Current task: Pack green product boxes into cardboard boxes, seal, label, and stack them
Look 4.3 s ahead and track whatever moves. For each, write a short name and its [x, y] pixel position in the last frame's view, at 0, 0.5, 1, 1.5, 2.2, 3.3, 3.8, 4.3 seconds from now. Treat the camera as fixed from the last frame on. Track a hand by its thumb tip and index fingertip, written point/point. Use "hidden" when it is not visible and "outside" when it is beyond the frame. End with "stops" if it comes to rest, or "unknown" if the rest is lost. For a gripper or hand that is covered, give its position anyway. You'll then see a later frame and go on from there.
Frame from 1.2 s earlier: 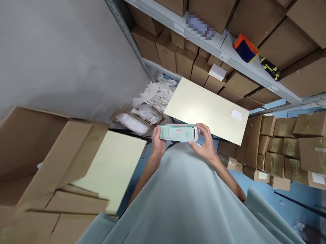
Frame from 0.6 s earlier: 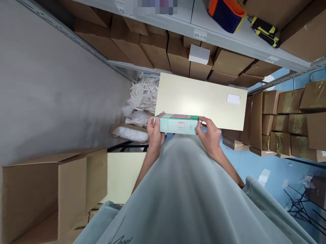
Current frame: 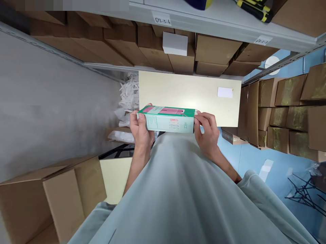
green product box: [168, 119] [175, 116] [181, 100] [179, 93] [176, 94] [174, 105] [164, 98] [168, 108]
left hand: [138, 113]/[141, 114] [149, 106]/[158, 107] [170, 107]/[164, 106] [179, 108]/[170, 101] [170, 111]/[168, 105] [169, 122]/[165, 117] [171, 117]/[161, 114] [165, 126]/[161, 118]
right hand: [196, 121]/[191, 116] [195, 120]/[192, 113] [180, 91]/[183, 85] [173, 78]/[175, 74] [179, 80]/[181, 71] [173, 91]/[176, 78] [166, 94]/[174, 70] [165, 97]/[169, 81]

